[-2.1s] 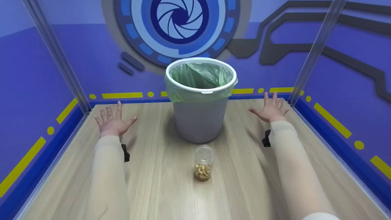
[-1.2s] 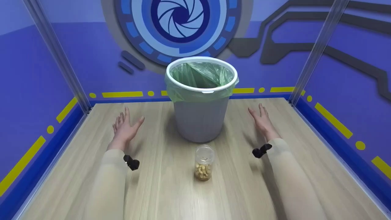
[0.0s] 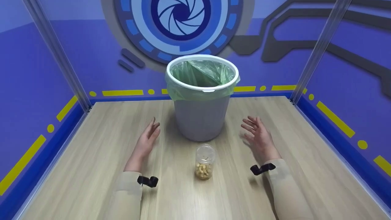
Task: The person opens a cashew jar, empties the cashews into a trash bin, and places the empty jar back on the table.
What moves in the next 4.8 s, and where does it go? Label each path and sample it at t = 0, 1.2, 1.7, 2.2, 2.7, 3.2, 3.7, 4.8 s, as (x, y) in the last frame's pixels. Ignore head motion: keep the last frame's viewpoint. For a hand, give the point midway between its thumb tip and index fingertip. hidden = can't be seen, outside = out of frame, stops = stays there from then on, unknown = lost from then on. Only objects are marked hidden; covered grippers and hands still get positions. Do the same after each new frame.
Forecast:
clear plastic jar of cashews: (204, 167) (204, 167) (204, 167) (204, 166) (200, 162) (195, 156) stops
left hand: (159, 125) (201, 152) (207, 161) (209, 163) (208, 157) stops
right hand: (254, 120) (224, 133) (214, 146) (206, 156) (206, 150) stops

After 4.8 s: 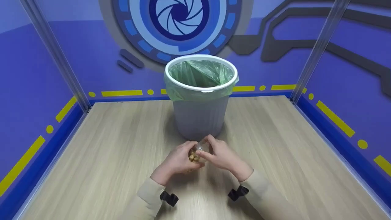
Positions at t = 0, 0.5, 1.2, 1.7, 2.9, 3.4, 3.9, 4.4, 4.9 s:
clear plastic jar of cashews: (195, 157) (196, 157) (194, 165) (195, 162) stops
left hand: (205, 157) (205, 160) (205, 167) (205, 160) (204, 159) (203, 154) (202, 154) stops

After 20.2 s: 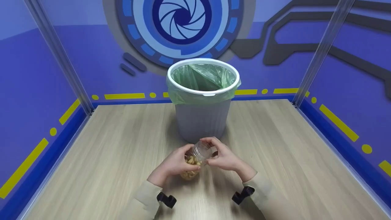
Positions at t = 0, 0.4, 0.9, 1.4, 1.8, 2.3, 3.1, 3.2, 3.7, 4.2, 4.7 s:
clear round jar lid: (203, 149) (205, 148) (210, 145) (221, 141) (229, 138) (238, 136) (248, 141) (248, 142) (250, 145) stops
right hand: (207, 153) (207, 152) (212, 149) (224, 144) (232, 141) (241, 138) (249, 141) (250, 142) (252, 147) stops

